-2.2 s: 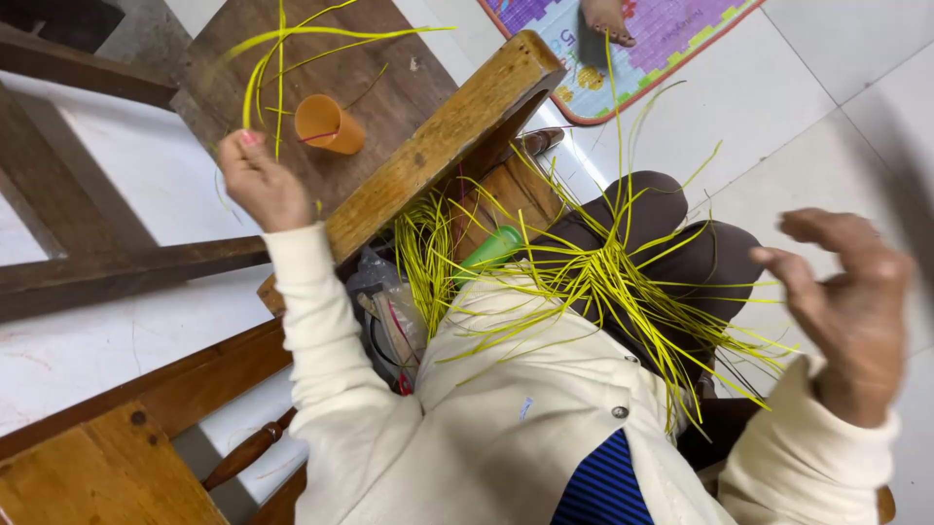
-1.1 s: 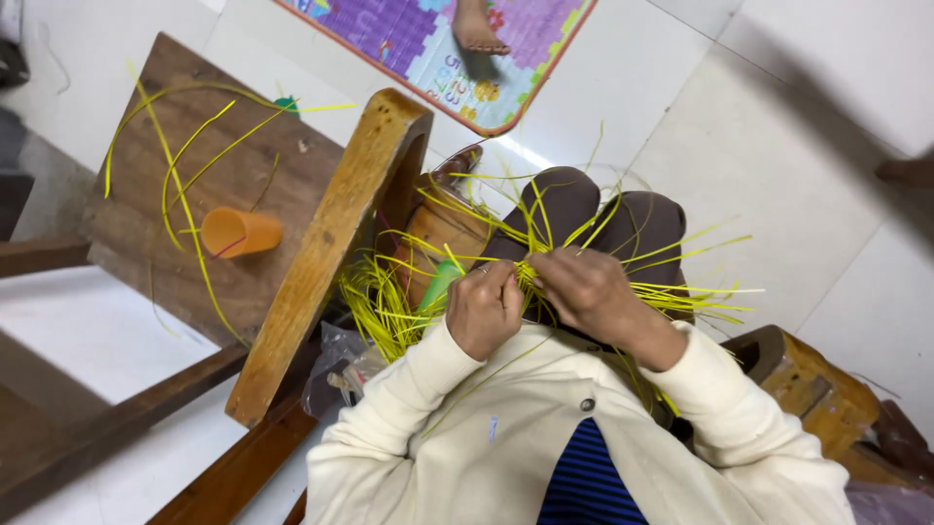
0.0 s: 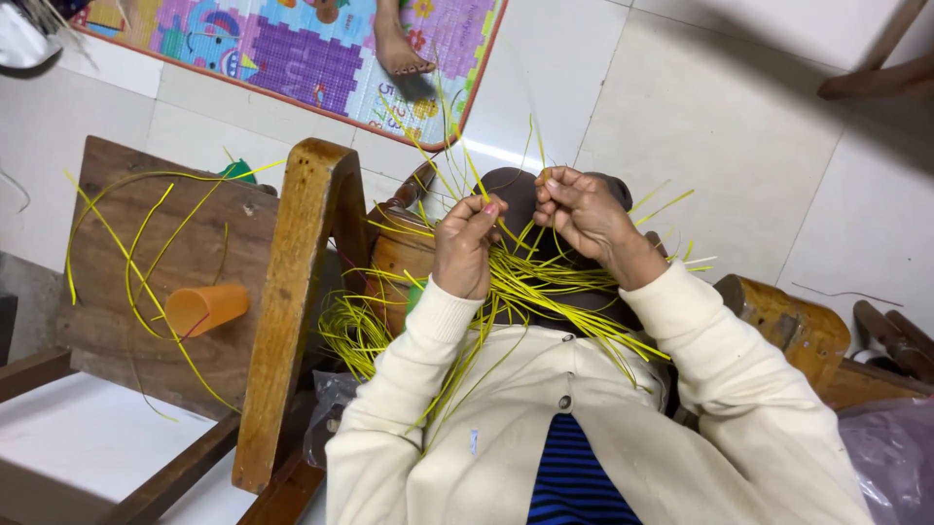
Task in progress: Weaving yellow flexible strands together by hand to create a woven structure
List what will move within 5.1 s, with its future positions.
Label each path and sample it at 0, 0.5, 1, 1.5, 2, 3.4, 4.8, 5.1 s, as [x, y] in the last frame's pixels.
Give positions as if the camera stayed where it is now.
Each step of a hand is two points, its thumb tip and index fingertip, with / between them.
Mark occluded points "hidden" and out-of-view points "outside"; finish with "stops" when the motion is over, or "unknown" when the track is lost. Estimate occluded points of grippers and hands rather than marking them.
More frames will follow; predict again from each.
single yellow strand: [479, 187] [517, 198] [554, 171] [517, 220] [519, 166] [494, 186] [485, 201] [493, 207]
single yellow strand: [153, 175] [153, 175] [153, 175] [153, 175] [153, 175] [241, 352] [60, 393] [60, 393]
left hand: [493, 205]/[495, 205] [514, 200]/[518, 204] [482, 185]/[491, 191] [469, 181]/[469, 180] [272, 187]/[268, 150] [323, 354]/[330, 353] [322, 181]/[283, 167] [435, 230]/[422, 217]
right hand: [546, 183]/[538, 179] [527, 195]/[528, 200] [561, 168]/[572, 129] [536, 197]/[528, 200] [556, 181]/[554, 187] [542, 204]/[539, 207] [529, 216]/[524, 221] [526, 211]/[524, 218]

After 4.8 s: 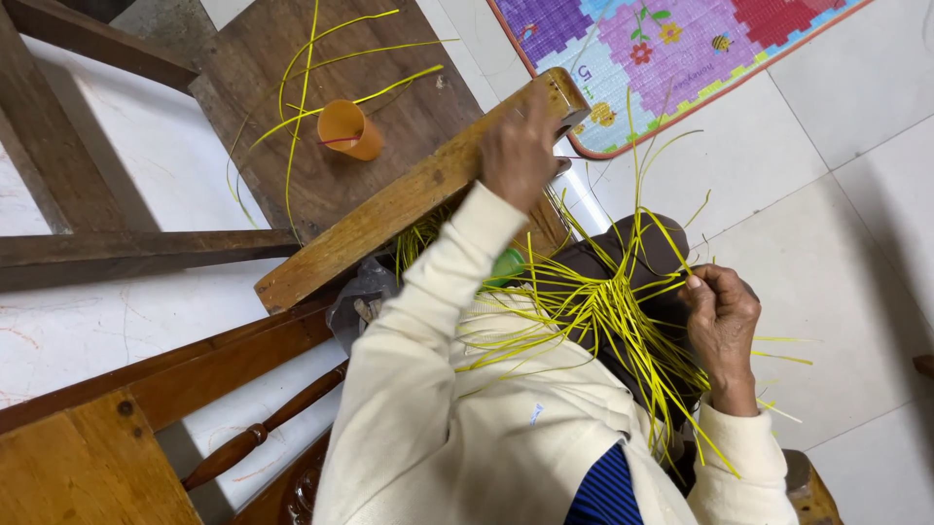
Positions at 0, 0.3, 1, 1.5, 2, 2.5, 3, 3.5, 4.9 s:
woven bundle of yellow strands: [610, 295] [610, 295] [610, 295] [610, 295] [610, 295] [610, 295] [610, 295] [606, 288] [588, 295]
single yellow strand: [668, 239] [665, 248] [677, 241] [672, 244] [673, 242] [674, 243] [662, 262] hidden hidden
single yellow strand: [324, 109] [324, 109] [314, 143] [313, 155] [369, 116] [361, 80] [379, 69] stops
left hand: [552, 115]/[541, 79] [617, 230]/[613, 211] [411, 46]/[416, 58] [414, 75]/[423, 69] [503, 35]/[520, 34] [517, 47]/[518, 45] [620, 78]/[616, 78] [616, 266]/[598, 261] [584, 277]/[589, 284]
right hand: [696, 280]/[690, 281] [692, 274]/[686, 277] [708, 282]/[700, 281] [700, 282]/[691, 287] [702, 282]/[695, 283] [701, 282]/[693, 282] [684, 277]/[681, 273] [645, 280]/[636, 280] [616, 282]/[612, 273]

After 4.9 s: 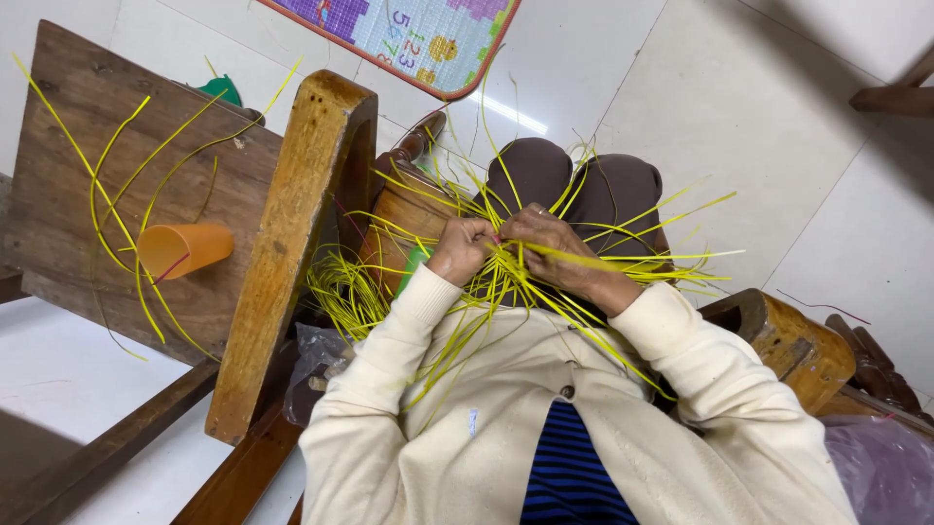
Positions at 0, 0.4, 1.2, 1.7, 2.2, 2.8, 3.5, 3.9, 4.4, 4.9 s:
left hand: [491, 240]/[499, 244] [502, 241]/[504, 249] [512, 242]/[504, 250] [506, 243]/[502, 253] [504, 240]/[506, 248] [489, 247]/[499, 250] [497, 245]/[503, 247] [493, 246]/[500, 249] [497, 241]/[500, 253] [501, 243]/[499, 255]
right hand: [504, 245]/[495, 239] [511, 234]/[510, 235] [525, 225]/[524, 228] [525, 277]/[524, 277] [522, 229]/[518, 235] [511, 249]/[503, 241] [510, 240]/[504, 244] [507, 262]/[509, 264] [533, 257]/[544, 259] [525, 255]/[528, 266]

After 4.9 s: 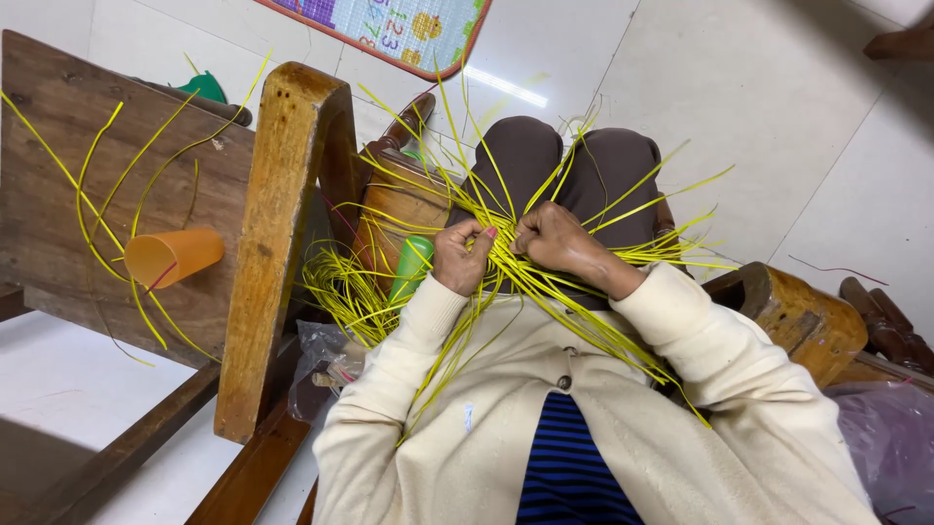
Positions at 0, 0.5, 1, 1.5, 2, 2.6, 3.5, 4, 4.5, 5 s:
single yellow strand: [171, 157] [171, 157] [171, 157] [171, 157] [171, 157] [176, 176] [539, 163] [526, 188] [599, 182] [342, 170]
left hand: [492, 230]/[491, 243] [478, 222]/[481, 236] [490, 221]/[492, 235] [470, 233]/[462, 219] [82, 315]/[88, 299] [162, 320]/[153, 320] [463, 243]/[483, 235] [507, 259]/[513, 231] [528, 301]/[553, 294] [272, 287]/[292, 278]
right hand: [518, 242]/[521, 252] [516, 226]/[515, 225] [499, 233]/[508, 234] [491, 275]/[512, 246] [521, 217]/[546, 218] [530, 207]/[544, 206] [522, 254]/[534, 237] [528, 240]/[510, 231] [655, 120]/[641, 124] [747, 94]/[719, 67]

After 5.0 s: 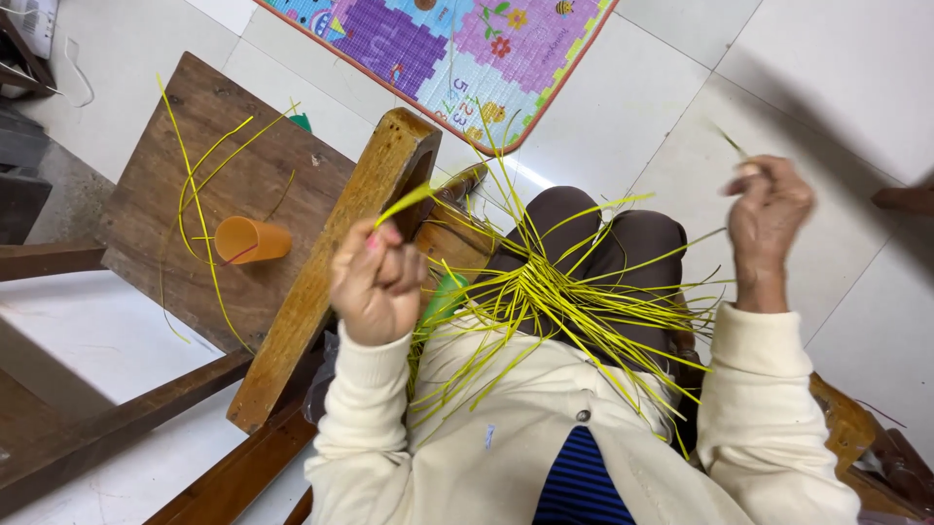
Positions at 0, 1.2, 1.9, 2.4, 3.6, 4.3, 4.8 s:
single yellow strand: [409, 200] [648, 250] [598, 264] hidden hidden hidden hidden
left hand: [375, 242]/[393, 238] [570, 330]/[574, 332] [573, 242]/[581, 243] [529, 260]/[531, 261] [522, 273]/[531, 271] [537, 272]/[539, 271] [531, 267]/[536, 271]
right hand: [762, 190]/[740, 165] [722, 175]/[720, 173] [588, 235]/[589, 233] [552, 290]/[561, 296] [541, 270]/[529, 268] [545, 265]/[552, 254] [544, 298]/[550, 303]

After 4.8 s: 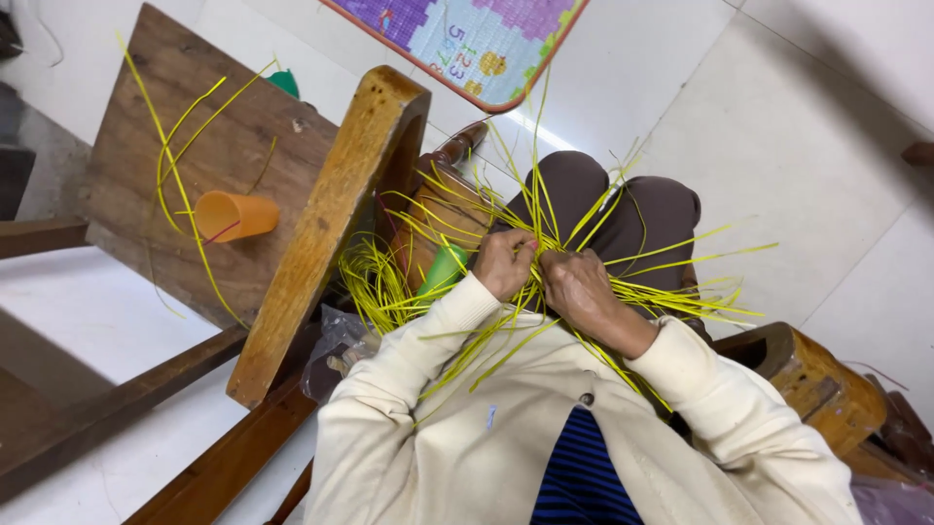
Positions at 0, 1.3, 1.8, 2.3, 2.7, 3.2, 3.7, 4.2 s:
woven bundle of yellow strands: [543, 260] [548, 221] [548, 218] [551, 218] [555, 217] [555, 221] [551, 228] [577, 243]
left hand: [532, 241]/[537, 245] [527, 212]/[532, 240] [536, 224]/[531, 230] [546, 218]/[541, 222] [561, 230]/[552, 218] [561, 227]/[556, 219] [553, 229]/[546, 209] [564, 261]/[560, 236]
right hand: [545, 273]/[551, 278] [573, 250]/[575, 236] [570, 254]/[566, 241] [567, 259]/[562, 235] [557, 237]/[555, 225] [567, 231]/[561, 223] [566, 229]/[562, 229] [516, 279]/[518, 288]

